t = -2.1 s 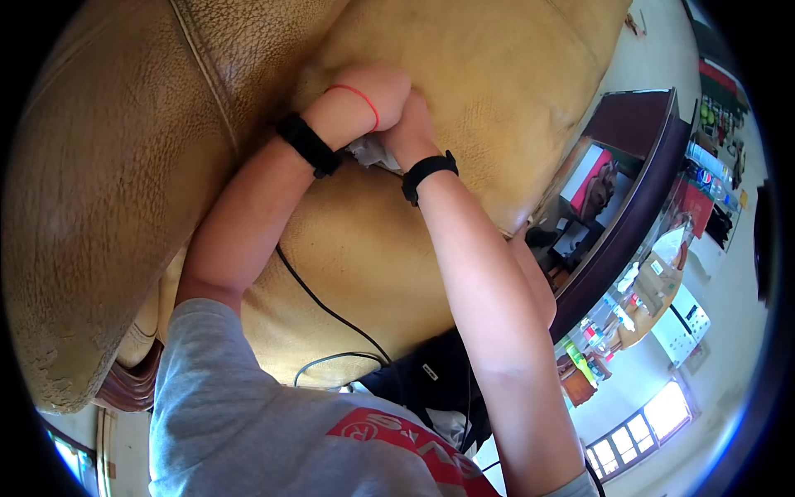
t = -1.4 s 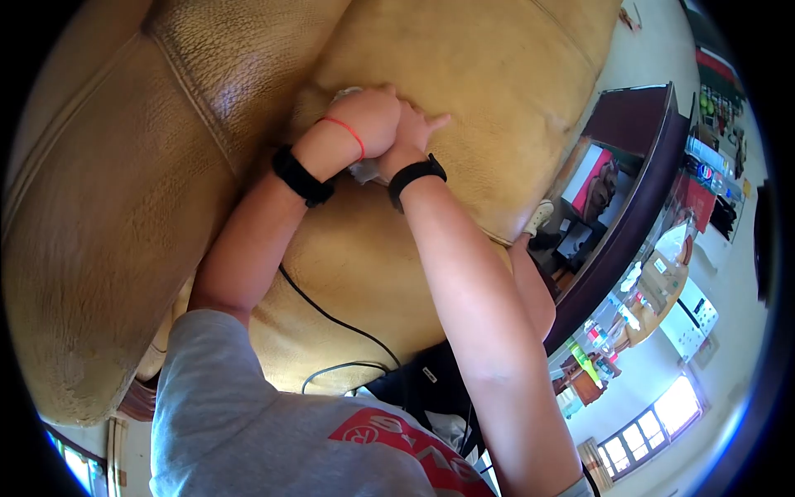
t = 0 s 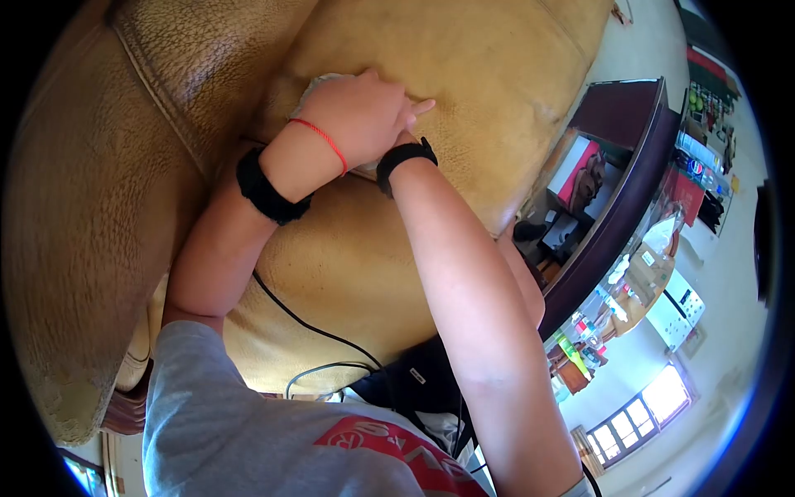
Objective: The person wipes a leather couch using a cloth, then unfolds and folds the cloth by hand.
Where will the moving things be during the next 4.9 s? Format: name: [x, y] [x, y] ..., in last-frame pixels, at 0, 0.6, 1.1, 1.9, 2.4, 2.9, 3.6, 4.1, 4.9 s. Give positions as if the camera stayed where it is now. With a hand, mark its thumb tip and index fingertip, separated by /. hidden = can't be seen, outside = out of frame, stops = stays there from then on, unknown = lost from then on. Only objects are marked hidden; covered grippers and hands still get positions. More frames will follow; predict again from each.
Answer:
light grey cloth: [318, 92] [326, 123] [324, 121] [326, 120] [325, 121] [352, 156] [418, 101] [388, 41] [391, 141]
left hand: [410, 116]/[389, 110] [517, 459]/[455, 414] outside/[456, 436] outside/[466, 431] [546, 309]/[494, 293] [409, 75]/[386, 88] [392, 85]/[386, 61] [367, 61]/[375, 28] [385, 107]/[388, 77]
right hand: [349, 105]/[361, 90] [364, 111]/[367, 92] [365, 111]/[367, 91] [365, 112]/[368, 93] [355, 123]/[364, 93] [358, 125]/[370, 96] [437, 77]/[466, 54] [382, 53]/[393, 8] [389, 100]/[393, 75]

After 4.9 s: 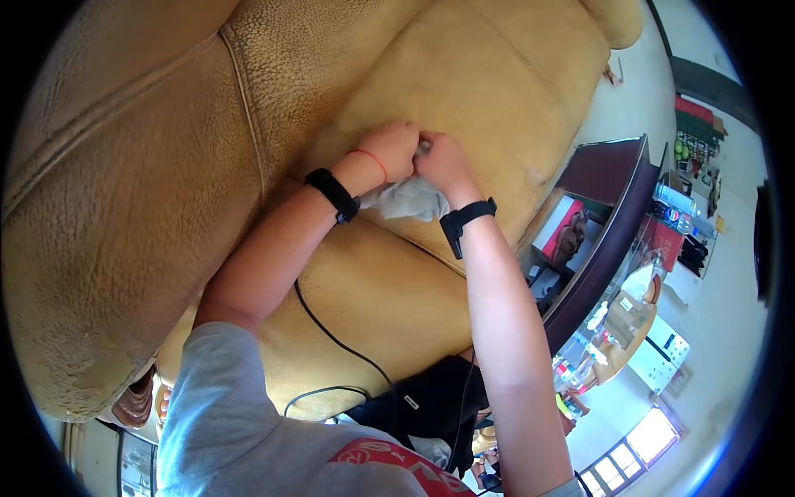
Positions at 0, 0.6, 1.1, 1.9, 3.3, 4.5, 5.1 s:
light grey cloth: [407, 195] [401, 200] [399, 200] [398, 203] [341, 288] [300, 356] [291, 327]
left hand: [407, 166]/[411, 141] [408, 168]/[401, 154] [402, 159]/[402, 155] [406, 163]/[402, 160] [382, 264]/[383, 249] [280, 355]/[259, 363] [271, 291]/[278, 334]
right hand: [410, 161]/[414, 139] [412, 165]/[417, 148] [416, 167]/[417, 149] [418, 171]/[418, 151] [377, 267]/[366, 273] [328, 359]/[331, 345] [307, 336]/[319, 322]

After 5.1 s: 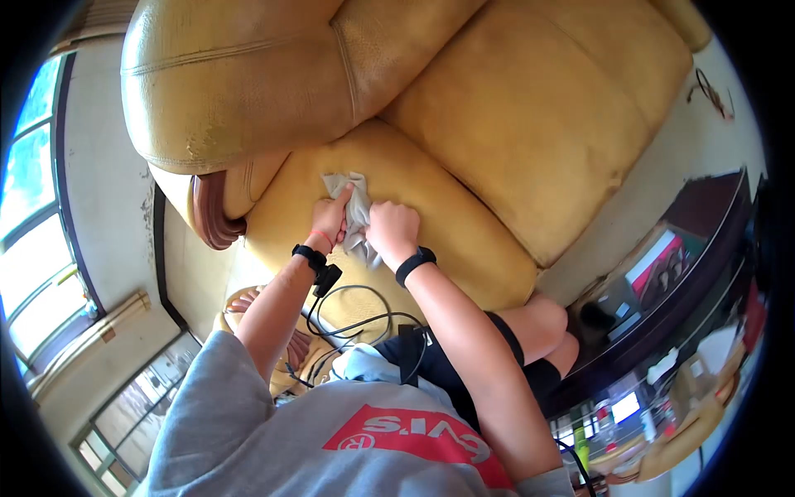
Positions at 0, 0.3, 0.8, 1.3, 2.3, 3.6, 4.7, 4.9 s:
light grey cloth: [355, 216] [357, 212] [358, 209] [361, 211] [374, 199] outside outside outside
left hand: [351, 183]/[343, 215] [352, 184]/[347, 215] [348, 180]/[343, 210] [350, 181]/[345, 209] [379, 221]/[377, 229] outside outside outside
right hand: [365, 231]/[378, 223] [359, 229]/[381, 218] [359, 225]/[385, 219] [361, 224]/[381, 216] [382, 204]/[389, 202] outside outside outside

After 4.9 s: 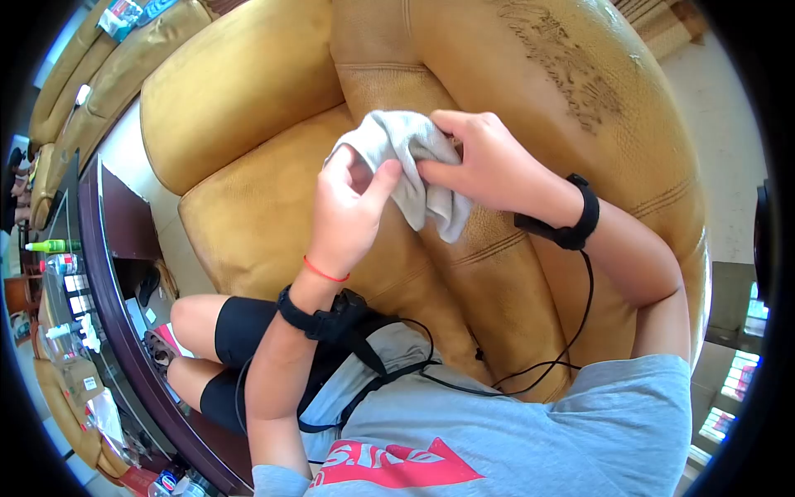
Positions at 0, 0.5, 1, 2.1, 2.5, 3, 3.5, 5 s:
light grey cloth: [409, 164] [453, 95] [404, 137] [414, 115] [421, 114] [419, 169] [421, 102] [406, 117]
left hand: [397, 160]/[392, 135] [429, 72]/[425, 48] [394, 127]/[389, 127] [416, 95]/[402, 94] [420, 103]/[411, 81] [415, 137]/[412, 132] [422, 100]/[420, 82] [410, 116]/[415, 106]
right hand: [427, 165]/[442, 151] [467, 75]/[455, 31] [416, 133]/[409, 115] [425, 111]/[422, 83] [433, 125]/[434, 93] [424, 156]/[428, 139] [430, 128]/[437, 100] [406, 140]/[412, 133]

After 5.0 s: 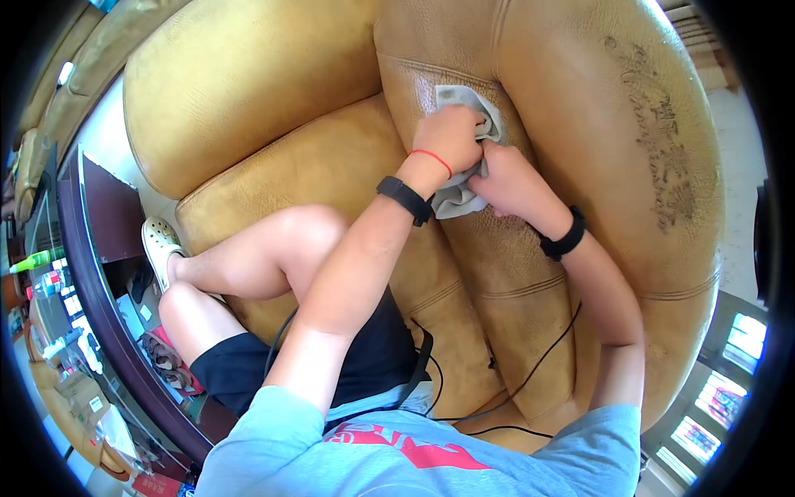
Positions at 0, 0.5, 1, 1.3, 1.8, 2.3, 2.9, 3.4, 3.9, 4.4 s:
light grey cloth: [472, 143] [476, 117] [476, 125] [441, 192] [470, 104] [455, 154] [472, 89] [464, 130] [437, 198] [478, 127]
left hand: [476, 142]/[479, 127] [477, 122]/[480, 105] [474, 131]/[481, 118] [456, 158]/[461, 153] [471, 109]/[467, 91] [455, 140]/[453, 133] [475, 113]/[484, 97] [473, 137]/[481, 131] [460, 164]/[468, 158] [482, 132]/[494, 119]
right hand: [474, 177]/[479, 166] [466, 151]/[478, 142] [471, 159]/[476, 153] [448, 179]/[454, 178] [467, 152]/[475, 127] [457, 168]/[466, 158] [470, 147]/[479, 137] [471, 163]/[476, 157] [453, 183]/[463, 173] [480, 153]/[487, 146]

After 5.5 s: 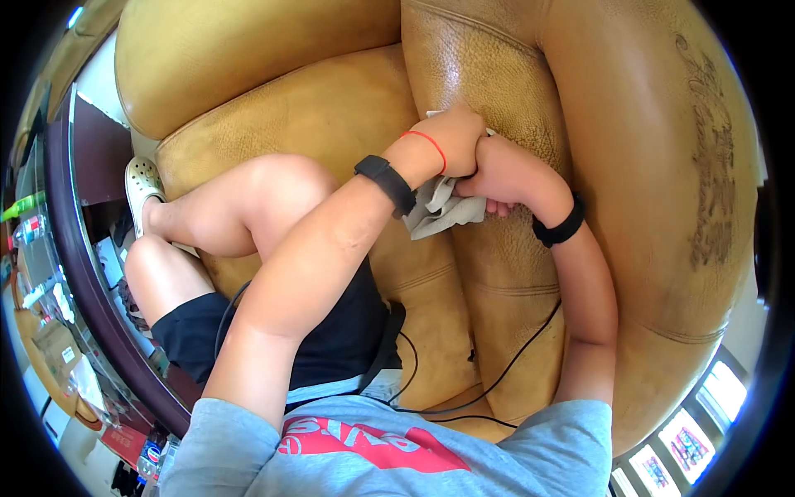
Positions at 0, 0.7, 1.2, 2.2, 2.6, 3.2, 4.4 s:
light grey cloth: [442, 199] [467, 76] [469, 94] [483, 75] [460, 142] [450, 154] [447, 155]
left hand: [462, 159]/[471, 153] [460, 66]/[455, 36] [464, 82]/[459, 55] [477, 71]/[473, 47] [463, 106]/[465, 99] [463, 114]/[469, 102] [464, 119]/[464, 114]
right hand: [461, 190]/[468, 187] [467, 121]/[474, 81] [468, 130]/[476, 103] [493, 113]/[497, 85] [473, 136]/[484, 133] [462, 134]/[475, 133] [457, 151]/[468, 144]

